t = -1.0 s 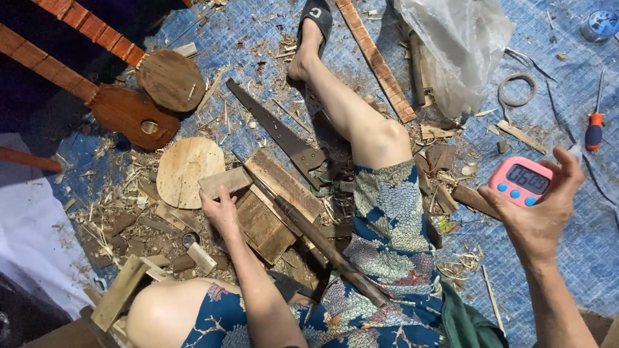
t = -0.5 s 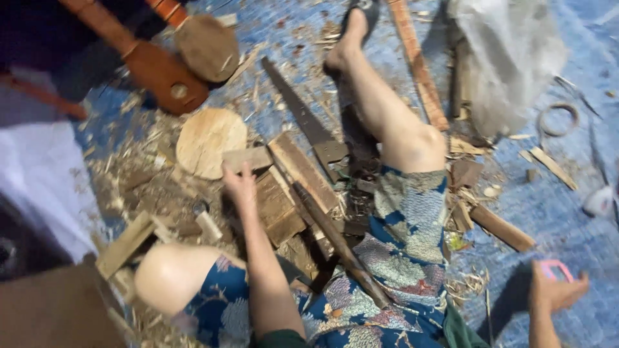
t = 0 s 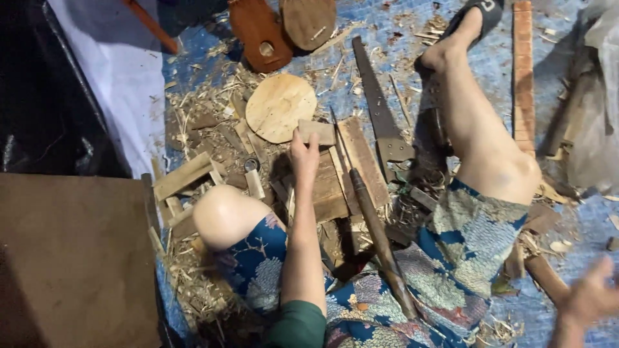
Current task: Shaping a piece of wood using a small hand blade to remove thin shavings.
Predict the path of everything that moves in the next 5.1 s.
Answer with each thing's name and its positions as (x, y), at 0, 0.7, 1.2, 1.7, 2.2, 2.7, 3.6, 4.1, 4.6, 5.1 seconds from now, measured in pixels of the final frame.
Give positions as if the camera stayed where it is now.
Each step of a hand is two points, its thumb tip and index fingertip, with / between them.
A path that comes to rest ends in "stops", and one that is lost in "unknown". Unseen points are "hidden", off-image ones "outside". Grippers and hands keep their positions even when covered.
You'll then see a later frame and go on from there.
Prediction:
small wooden block: (316, 133) (322, 132) (323, 129) (324, 124) (323, 127) (327, 130) stops
long-handled hooked blade: (366, 205) (368, 199) (354, 174) (354, 169) (354, 186) (353, 182) (351, 184) (352, 179) stops
left hand: (316, 135)/(303, 125) (317, 140)/(309, 128) (325, 137)/(319, 126) (326, 130)/(322, 125) (335, 129)/(329, 123) (327, 138)/(328, 132) (327, 139)/(327, 134) (325, 134)/(321, 129) (321, 136)/(323, 134) (322, 138)/(323, 132)
right hand: (606, 261)/outside (355, 173)/(358, 162) (343, 180)/(339, 140) (345, 178)/(342, 141) (342, 185)/(339, 152) (344, 185)/(341, 150) (343, 188)/(337, 154) (344, 184)/(341, 147) (349, 185)/(348, 147) (348, 191)/(346, 155)

